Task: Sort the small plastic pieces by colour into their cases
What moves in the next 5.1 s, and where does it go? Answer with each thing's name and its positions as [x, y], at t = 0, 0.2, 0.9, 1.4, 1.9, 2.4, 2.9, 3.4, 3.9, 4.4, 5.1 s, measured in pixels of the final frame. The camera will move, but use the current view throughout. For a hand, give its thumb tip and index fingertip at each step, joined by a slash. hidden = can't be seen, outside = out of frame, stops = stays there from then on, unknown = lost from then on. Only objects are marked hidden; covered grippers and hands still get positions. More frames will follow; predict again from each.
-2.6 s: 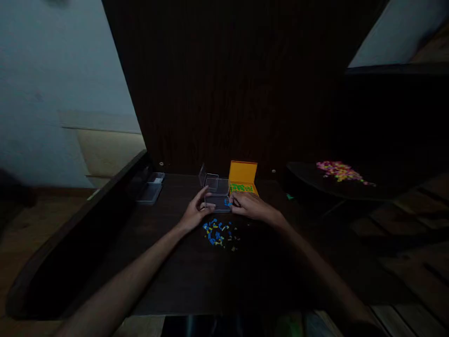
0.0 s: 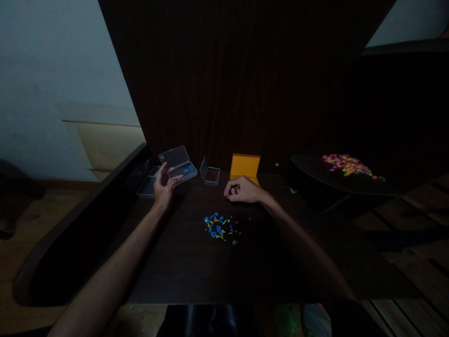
clear plastic hinged case with blue pieces: [180, 168] [182, 171] [183, 173] [182, 173] [191, 172] [217, 192] stops
left hand: [180, 178]/[167, 162] [182, 180]/[170, 167] [183, 181]/[172, 169] [183, 182]/[172, 169] [190, 184]/[180, 168] [214, 203]/[209, 183] [213, 202]/[208, 182] [216, 205]/[212, 185] [215, 204]/[210, 184] stops
right hand: [229, 198]/[226, 197] [224, 185]/[222, 185] [217, 178]/[216, 178] [225, 172]/[222, 174] [233, 216]/[231, 215] [232, 216]/[231, 217] [236, 208]/[235, 210] [218, 194]/[217, 194] [227, 196]/[223, 196] [235, 227]/[226, 229] [231, 210]/[229, 209]

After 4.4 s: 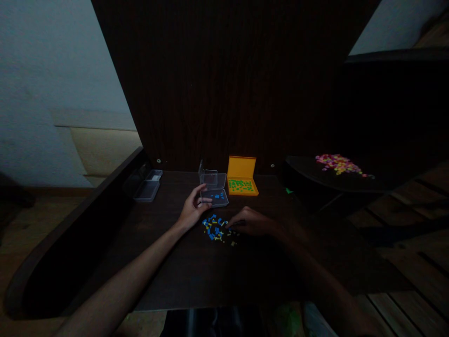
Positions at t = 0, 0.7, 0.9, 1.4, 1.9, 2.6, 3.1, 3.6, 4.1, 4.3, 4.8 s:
small blue plastic piece: hidden [228, 208] [227, 200] [219, 197] hidden hidden hidden hidden hidden hidden hidden
right hand: [233, 229]/[225, 230] [229, 212]/[227, 211] [227, 202]/[225, 201] [222, 201]/[218, 200] [225, 198]/[220, 196] [227, 225]/[223, 223] [228, 221]/[225, 223] [216, 197]/[212, 197] [219, 197]/[215, 197] [225, 210]/[222, 213] [223, 223]/[223, 226]

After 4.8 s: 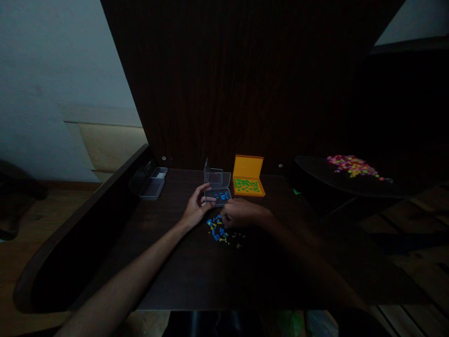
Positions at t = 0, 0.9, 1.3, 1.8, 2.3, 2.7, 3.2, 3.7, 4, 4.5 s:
right hand: [228, 223]/[228, 226] [227, 228]/[227, 225] [229, 218]/[227, 216] [227, 207]/[226, 204] [225, 205]/[225, 204] [226, 201]/[223, 198] [225, 200]/[223, 198] [226, 201]/[226, 200] stops

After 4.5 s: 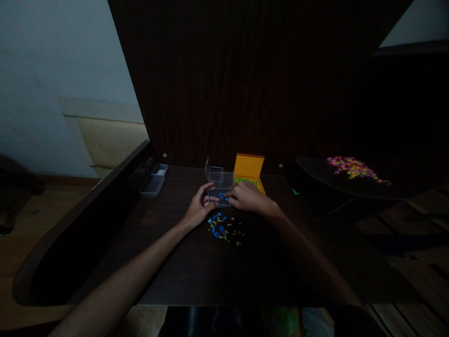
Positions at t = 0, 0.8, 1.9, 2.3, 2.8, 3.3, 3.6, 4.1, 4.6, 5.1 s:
right hand: [229, 199]/[224, 197] [228, 198]/[222, 195] [230, 198]/[228, 196] [235, 202]/[229, 204] [228, 218]/[225, 219] [227, 199]/[224, 198] [225, 200]/[222, 198] [226, 200]/[221, 196] [232, 194]/[226, 191] [225, 215]/[221, 217]

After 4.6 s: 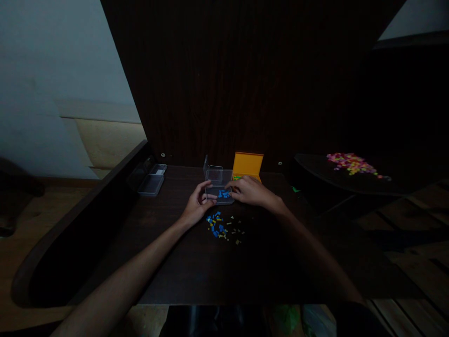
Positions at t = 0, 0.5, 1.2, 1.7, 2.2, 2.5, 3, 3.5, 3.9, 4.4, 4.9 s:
right hand: [231, 193]/[225, 189] [225, 214]/[221, 216] [224, 212]/[223, 214] [230, 199]/[227, 201] [227, 200]/[223, 200] [227, 217]/[223, 219] [229, 215]/[224, 216] [229, 200]/[224, 201] [227, 201]/[224, 201] [226, 212]/[221, 212] [220, 216]/[215, 217]

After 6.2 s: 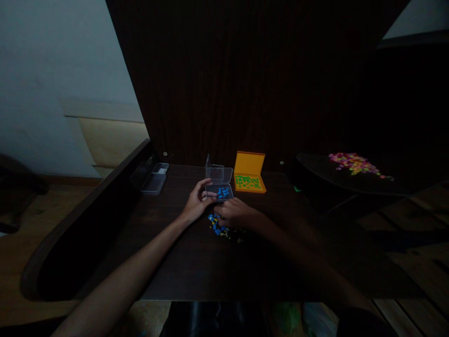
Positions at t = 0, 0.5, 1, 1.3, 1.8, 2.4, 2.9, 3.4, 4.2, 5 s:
left hand: [216, 199]/[211, 181] [218, 201]/[214, 182] [222, 206]/[219, 185] [222, 206]/[219, 185] [220, 203]/[216, 183] [217, 200]/[213, 181] stops
right hand: [220, 220]/[219, 216] [234, 199]/[231, 197] [236, 205]/[234, 205] [238, 202]/[234, 202] [238, 204]/[232, 206] [226, 223]/[221, 228] [227, 224]/[222, 227] [226, 225]/[224, 224] [225, 219]/[228, 223] [224, 224]/[223, 225]

